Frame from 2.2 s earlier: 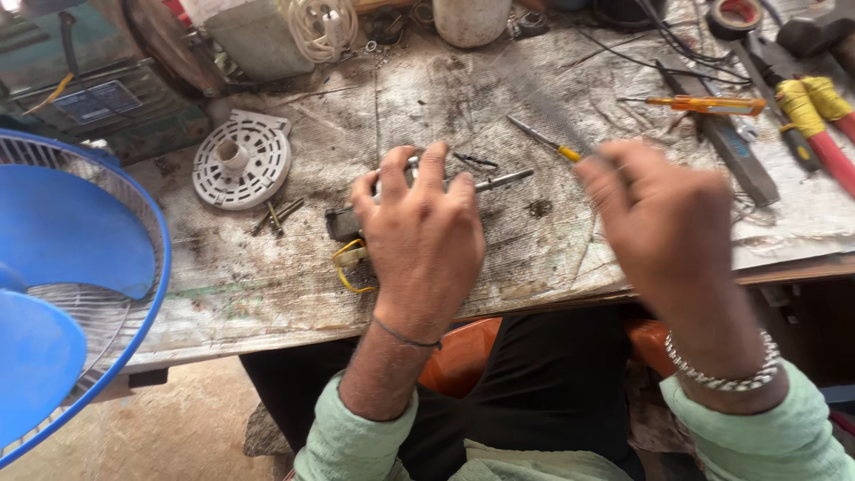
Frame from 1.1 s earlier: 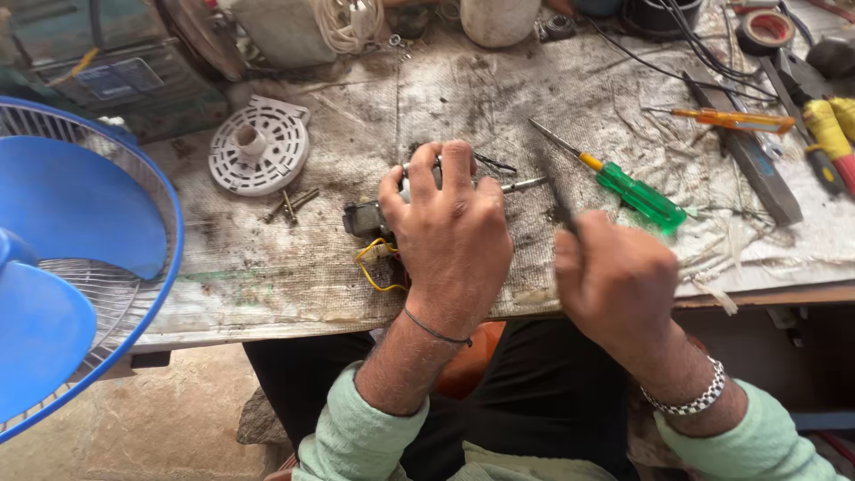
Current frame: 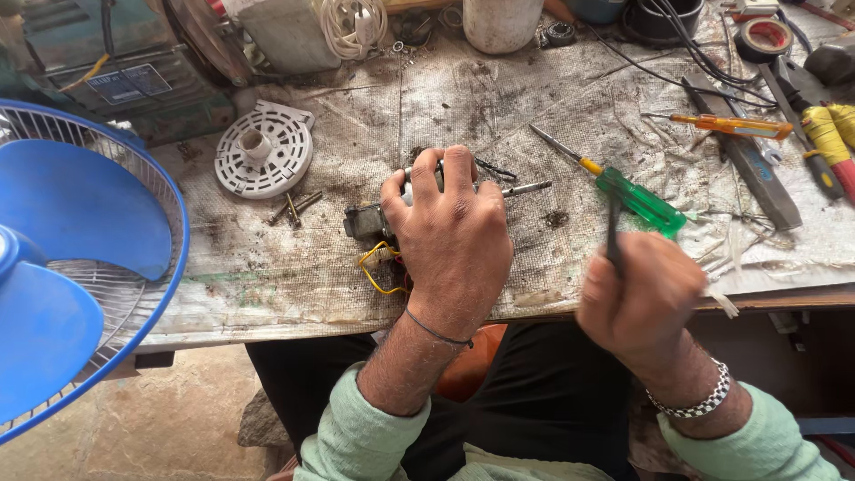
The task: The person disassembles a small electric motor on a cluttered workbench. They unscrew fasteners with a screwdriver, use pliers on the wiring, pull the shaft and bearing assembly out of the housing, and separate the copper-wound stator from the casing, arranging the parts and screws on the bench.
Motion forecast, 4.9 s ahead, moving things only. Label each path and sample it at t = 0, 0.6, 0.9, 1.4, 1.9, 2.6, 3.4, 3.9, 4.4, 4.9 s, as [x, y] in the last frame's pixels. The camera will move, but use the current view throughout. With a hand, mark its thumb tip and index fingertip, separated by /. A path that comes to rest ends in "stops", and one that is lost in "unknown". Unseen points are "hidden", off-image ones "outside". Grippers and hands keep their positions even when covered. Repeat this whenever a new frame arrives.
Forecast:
dark pointed steel chisel: [613, 227] [611, 219] [603, 212] [583, 169] [562, 166] [556, 166] [524, 196] [657, 180] [523, 197] [662, 233]
right hand: [578, 243]/[593, 252] [569, 241]/[586, 254] [565, 239]/[586, 258] [586, 224]/[608, 247] [570, 211]/[590, 234] [573, 213]/[591, 241] [552, 241]/[584, 260] [597, 230]/[612, 248] [545, 240]/[579, 263] [583, 256]/[597, 276]

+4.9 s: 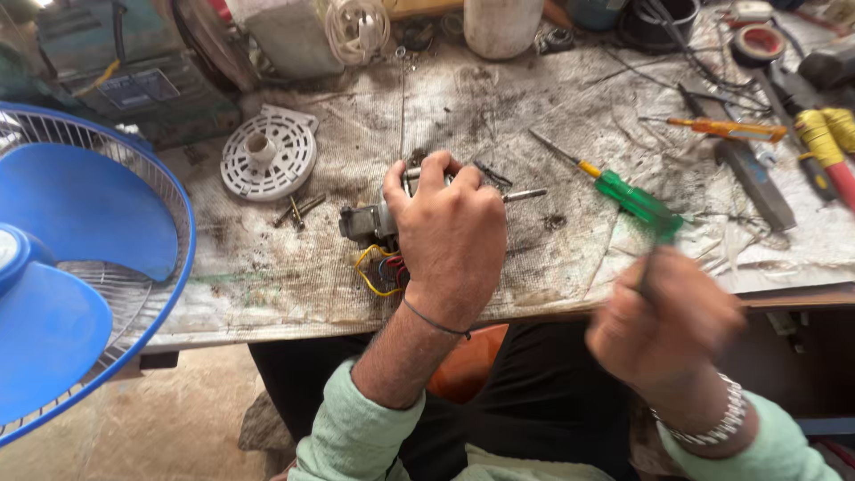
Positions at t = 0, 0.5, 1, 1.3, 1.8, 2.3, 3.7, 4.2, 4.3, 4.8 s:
dark pointed steel chisel: [661, 234] [534, 208] hidden hidden hidden hidden [640, 157] [647, 163] stops
left hand: [482, 199]/[485, 204] [480, 205]/[483, 206] [480, 199]/[481, 203] [481, 196]/[483, 201] [486, 200]/[488, 206] [485, 201]/[487, 205] [483, 198]/[487, 201] [480, 203]/[482, 205] [475, 204]/[483, 196] [463, 307]/[445, 153]
right hand: [583, 257]/[598, 277] [561, 247]/[588, 270] [553, 251]/[579, 272] [553, 247]/[581, 270] [587, 255]/[613, 280] [568, 253]/[589, 272] [655, 181]/[691, 179] [840, 114]/[826, 104] [843, 113]/[830, 98] [796, 125]/[793, 116]

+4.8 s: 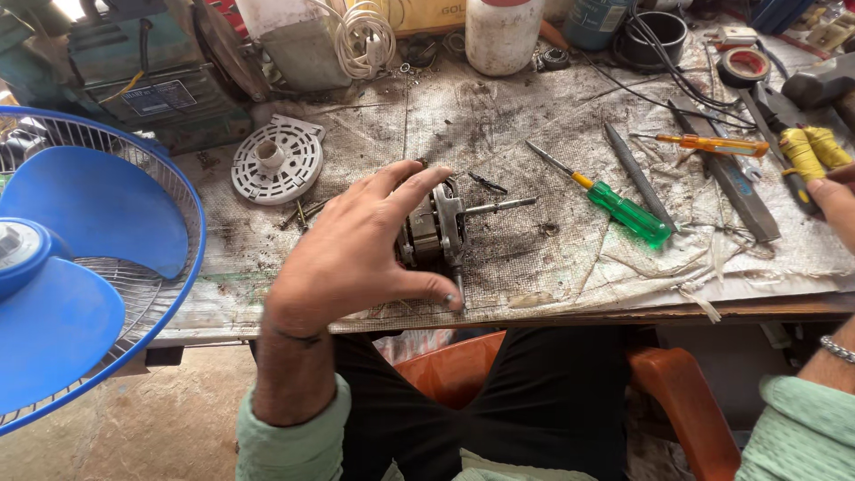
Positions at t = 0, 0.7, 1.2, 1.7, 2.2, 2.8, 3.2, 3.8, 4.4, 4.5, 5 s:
pliers with red and yellow handles: [804, 147] [810, 147] [844, 107] [602, 160] [576, 177] [554, 165] [554, 165] [554, 165] [597, 170] [611, 160] [622, 139]
left hand: [460, 310]/[445, 162] [463, 254]/[430, 183] [458, 233]/[427, 168] [456, 218]/[423, 162] [466, 244]/[436, 180] [466, 252]/[443, 186] [470, 252]/[444, 185] [470, 250]/[443, 182] [479, 252]/[441, 178] stops
right hand: [787, 142]/[784, 133] [766, 191]/[796, 165] [780, 179]/[794, 157] [606, 222]/[617, 187] [563, 213]/[579, 170] [499, 194]/[520, 227] [508, 234]/[514, 193] [494, 212]/[506, 202] [628, 206]/[655, 198] [643, 175]/[663, 178] [657, 149]/[654, 174]

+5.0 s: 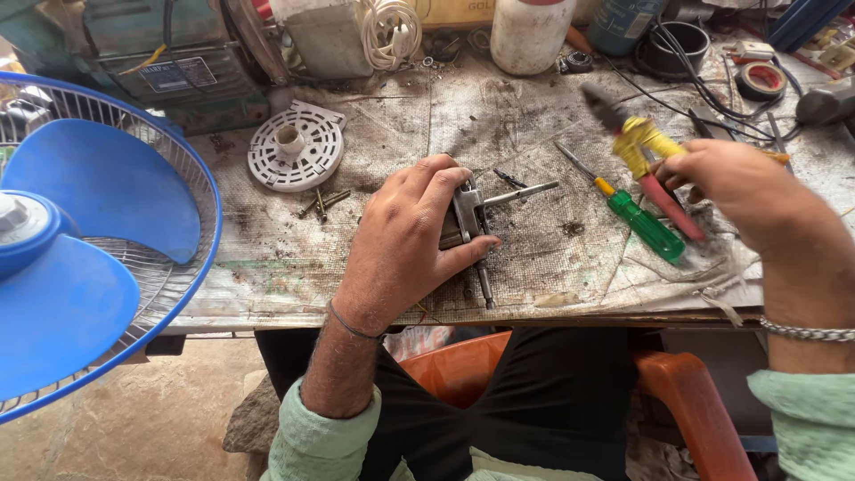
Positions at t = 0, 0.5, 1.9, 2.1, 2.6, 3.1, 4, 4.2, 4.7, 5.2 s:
small electric fan motor with shaft: [446, 216] [450, 216] [448, 221] [450, 222] [454, 227] [459, 227] [457, 226] [455, 222] [446, 203] [439, 201]
pliers with red and yellow handles: [641, 144] [796, 129] [594, 202] [596, 199] [580, 181] [584, 182] [590, 183] [605, 177] [688, 171] [641, 189]
left hand: [495, 246]/[459, 172] [498, 248]/[460, 174] [486, 259]/[478, 190] [487, 258]/[478, 189] [486, 263]/[481, 193] [494, 262]/[484, 191] [497, 260]/[480, 189] [495, 258]/[476, 183] [499, 217]/[449, 155] [488, 209]/[441, 151]
right hand: [668, 157]/[663, 182] [810, 182]/[743, 131] [634, 230]/[642, 221] [638, 211]/[655, 204] [619, 166]/[586, 115] [637, 146]/[611, 122] [619, 176]/[612, 160] [645, 193]/[632, 176] [713, 230]/[683, 222] [664, 245]/[627, 238]

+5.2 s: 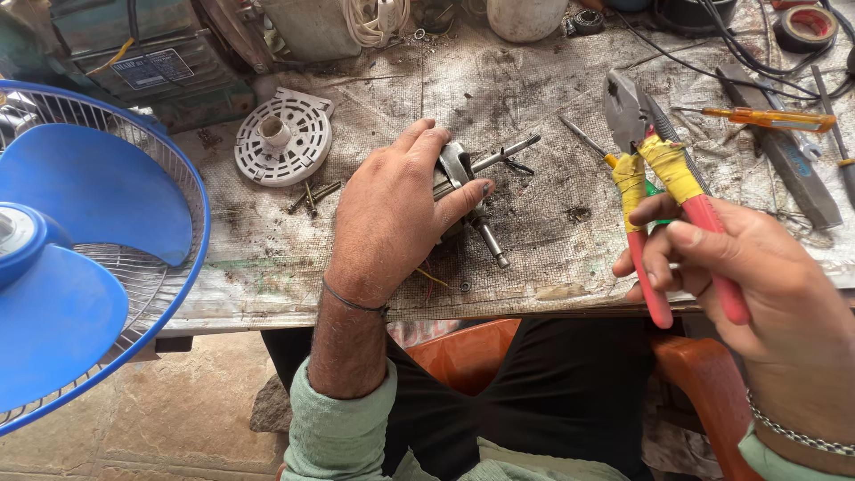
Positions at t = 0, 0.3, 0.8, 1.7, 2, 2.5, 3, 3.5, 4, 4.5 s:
small electric fan motor with shaft: [437, 187] [437, 187] [421, 187] [404, 187] [407, 188] [446, 219] [442, 221] [440, 218] [446, 216] [438, 208]
pliers with red and yellow handles: [651, 170] [685, 157] [648, 176] [629, 197] [627, 198] [630, 204] [620, 202] [569, 213] [573, 212] [719, 146]
left hand: [489, 194]/[437, 134] [488, 193]/[437, 134] [464, 176]/[430, 146] [432, 157]/[417, 123] [433, 166]/[419, 142] [516, 236]/[468, 170] [510, 236]/[464, 171] [505, 232]/[459, 168] [517, 228]/[473, 170] [500, 201]/[454, 148]
right hand: [682, 226]/[642, 218] [668, 239]/[660, 217] [643, 246]/[653, 220] [641, 263]/[655, 220] [639, 265]/[651, 225] [649, 272]/[660, 227] [641, 273]/[645, 237] [590, 276]/[587, 233] [608, 276]/[587, 229] [706, 252]/[677, 210]

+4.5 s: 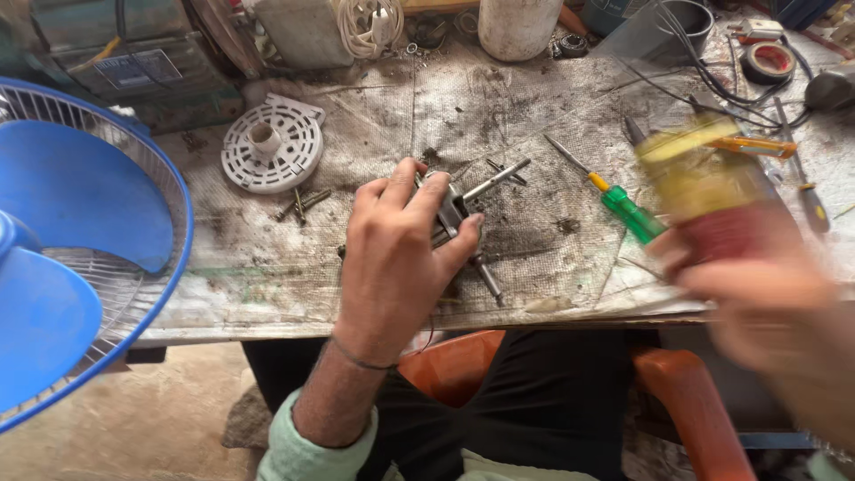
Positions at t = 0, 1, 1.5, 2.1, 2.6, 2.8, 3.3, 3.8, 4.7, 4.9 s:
small electric fan motor with shaft: [427, 219] [433, 223] [441, 230] [441, 229] [445, 229] [446, 230] [437, 229] [436, 231] [436, 225] [436, 222]
pliers with red and yellow handles: [695, 167] [649, 199] [539, 162] [425, 144] [435, 105] [530, 117] [623, 169] stops
left hand: [488, 213]/[444, 160] [482, 251]/[452, 183] [488, 254]/[462, 190] [494, 252]/[464, 188] [498, 251]/[464, 189] [496, 258]/[465, 187] [486, 291]/[451, 159] [477, 311]/[443, 170] [463, 290]/[430, 174] [463, 293]/[428, 171]
right hand: [683, 268]/[655, 226] [669, 263]/[674, 226] [579, 224]/[591, 207] [488, 162]/[464, 156] [481, 136]/[482, 126] [584, 157]/[588, 143] [609, 217]/[644, 161] [476, 312]/[474, 170] [454, 303]/[455, 172] [444, 297]/[452, 192]

